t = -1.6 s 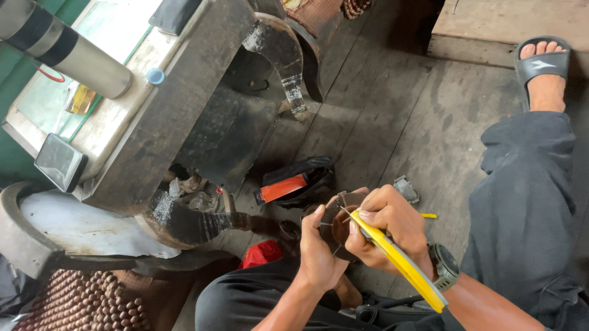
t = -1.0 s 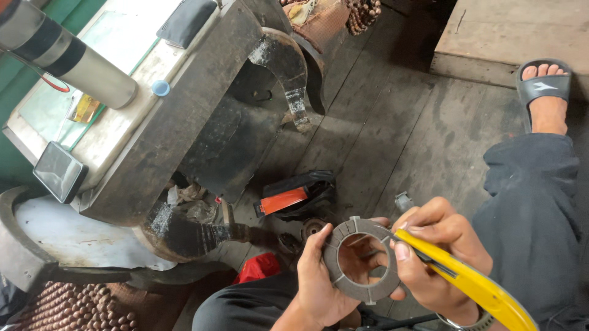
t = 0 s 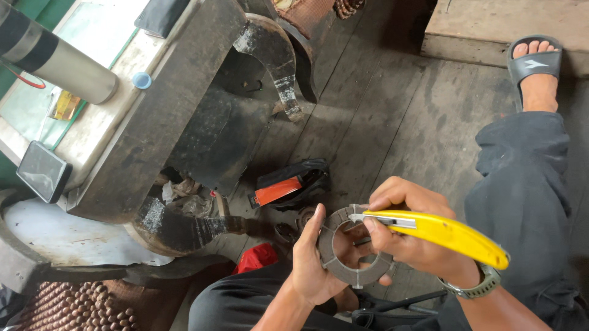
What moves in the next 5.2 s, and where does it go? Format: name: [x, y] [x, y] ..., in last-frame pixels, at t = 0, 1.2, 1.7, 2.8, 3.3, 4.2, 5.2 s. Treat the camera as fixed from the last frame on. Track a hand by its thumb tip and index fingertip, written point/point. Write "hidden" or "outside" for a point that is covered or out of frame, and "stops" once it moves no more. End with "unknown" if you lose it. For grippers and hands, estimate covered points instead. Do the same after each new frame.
yellow utility knife: [434, 230] [427, 234] [422, 234] [422, 240] [410, 255] [444, 254] [450, 237]
left hand: [322, 204]/[382, 213] [323, 205]/[382, 216] [322, 204]/[379, 212] [326, 206]/[361, 214] [321, 208]/[355, 221] [321, 211]/[374, 209] [320, 210]/[373, 204]
right hand: [367, 216]/[376, 214] [364, 216]/[373, 217] [362, 212]/[371, 213] [363, 215]/[373, 216] [357, 226]/[362, 224] [379, 224]/[393, 214] [389, 216]/[399, 202]

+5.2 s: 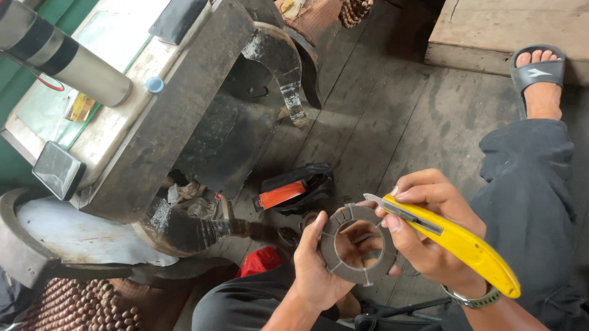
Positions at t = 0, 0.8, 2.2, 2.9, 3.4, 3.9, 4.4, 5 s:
yellow utility knife: [451, 237] [450, 233] [488, 239] [456, 249] [455, 250] [452, 252] [457, 254] [507, 245]
grooved ring-shaped clutch plate: [359, 244] [387, 230] [391, 211] [392, 215] [393, 215] [392, 217] [392, 218] [390, 225]
left hand: [325, 211]/[376, 206] [367, 206]/[391, 197] [346, 179]/[408, 171] [364, 186]/[413, 176] [362, 187]/[411, 176] [363, 187]/[412, 178] [362, 187]/[411, 179] [359, 185]/[420, 196]
right hand: [392, 216]/[402, 203] [403, 203]/[415, 192] [436, 206]/[455, 196] [404, 216]/[410, 209] [401, 217]/[409, 209] [399, 215]/[405, 209] [406, 212]/[412, 209] [442, 214]/[449, 205]

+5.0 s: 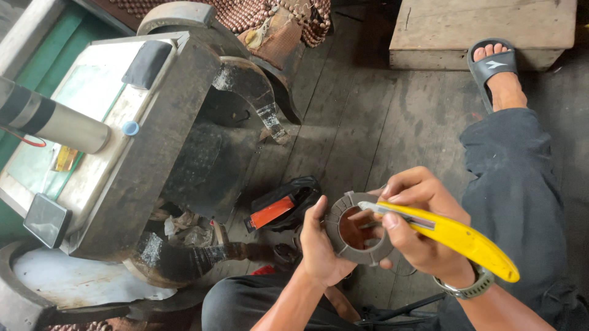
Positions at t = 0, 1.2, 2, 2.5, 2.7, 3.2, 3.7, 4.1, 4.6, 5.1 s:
yellow utility knife: [449, 233] [431, 180] [429, 190] [446, 191] [431, 196] [419, 199] [417, 199] [438, 188] [425, 193] [423, 191]
grooved ring-shaped clutch plate: [361, 228] [357, 236] stops
left hand: [327, 195]/[384, 197] [324, 196]/[391, 218] [329, 198]/[395, 222] [329, 200]/[398, 221] [329, 199]/[397, 222] [333, 199]/[397, 225] [333, 200]/[396, 229] [331, 199]/[397, 224] stops
right hand: [391, 212]/[398, 203] [387, 202]/[379, 193] [386, 205]/[376, 193] [397, 199]/[391, 181] [386, 211]/[378, 190] [382, 216]/[372, 202] [381, 203]/[377, 193] [390, 205]/[386, 191] [385, 214]/[379, 202] [386, 196]/[383, 185]

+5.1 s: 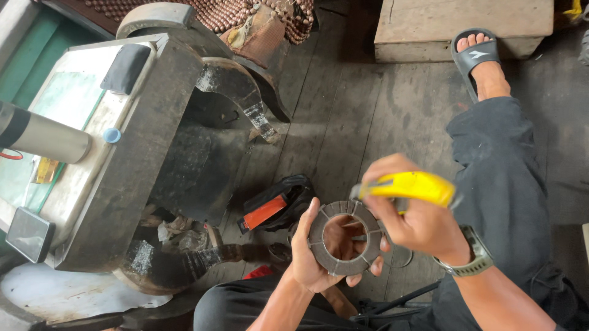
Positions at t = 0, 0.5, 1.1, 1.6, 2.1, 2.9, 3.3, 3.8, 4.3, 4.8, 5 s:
yellow utility knife: [407, 186] [412, 188] [427, 176] [414, 192] [402, 195] [405, 201] [408, 200] [406, 201] [399, 206] [402, 205] [429, 203]
left hand: [316, 198]/[382, 220] [311, 196]/[379, 215] [311, 198]/[383, 212] [313, 198]/[381, 214] [315, 198]/[379, 218] [319, 197]/[384, 221] [320, 197]/[384, 224] [321, 198]/[386, 223] [324, 198]/[387, 223] stops
right hand: [371, 193]/[368, 182] [372, 206]/[369, 196] [382, 184]/[380, 172] [370, 205]/[367, 188] [366, 213]/[360, 207] [367, 210]/[360, 195] [369, 198]/[365, 180] [368, 213]/[361, 195] [364, 223]/[356, 202] [365, 208]/[361, 189] [378, 200]/[378, 179]

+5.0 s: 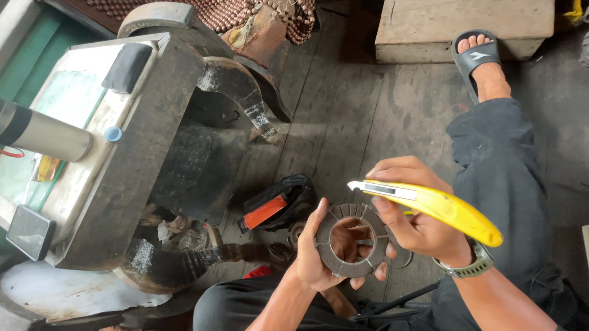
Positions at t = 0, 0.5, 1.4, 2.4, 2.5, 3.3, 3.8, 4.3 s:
yellow utility knife: [430, 202] [409, 207] [421, 227] [393, 213] [393, 214] [407, 206] [397, 209] [401, 204]
grooved ring-shaped clutch plate: [352, 240] [351, 242] [347, 231] [354, 223] [351, 223] [359, 224] [350, 228] [355, 226]
left hand: [326, 198]/[390, 226] [326, 198]/[389, 225] [317, 197]/[371, 213] [305, 196]/[364, 188] [300, 197]/[352, 196] [292, 183]/[297, 165] [304, 183]/[319, 177] [340, 202]/[331, 178]
right hand: [378, 199]/[378, 178] [365, 220]/[360, 202] [376, 210]/[371, 197] [365, 187]/[356, 177] [364, 188]/[355, 178] [369, 189]/[363, 188] [359, 194]/[352, 195] [362, 191]/[355, 191]

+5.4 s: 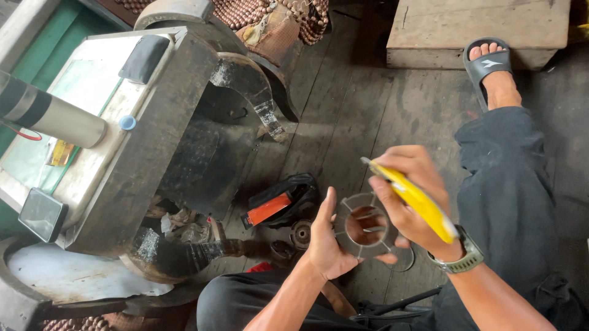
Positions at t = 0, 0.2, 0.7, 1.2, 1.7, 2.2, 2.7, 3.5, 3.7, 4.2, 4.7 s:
yellow utility knife: [412, 196] [427, 217] [402, 243] [396, 247] [389, 253] [393, 252] [396, 256] [393, 261] stops
grooved ring-shaped clutch plate: [365, 225] [357, 218] [351, 218] [351, 220] [350, 220] [349, 220] [350, 220] [350, 223] [350, 223] [352, 226] [353, 228]
left hand: [331, 187]/[390, 207] [325, 186]/[373, 197] [321, 191]/[376, 188] [321, 193]/[375, 189] [318, 193]/[372, 190] [319, 193]/[375, 191] [314, 193]/[372, 188] [317, 197]/[375, 193] [316, 197]/[373, 193] [320, 200]/[377, 197] [323, 202]/[376, 196]
right hand: [375, 180]/[377, 165] [383, 192]/[392, 180] [355, 220]/[368, 213] [352, 223]/[356, 211] [351, 230]/[356, 216] [351, 228]/[359, 216] [358, 227]/[364, 209] [358, 230]/[360, 214] [356, 230]/[361, 214] [353, 235]/[360, 221] [355, 234]/[363, 228]

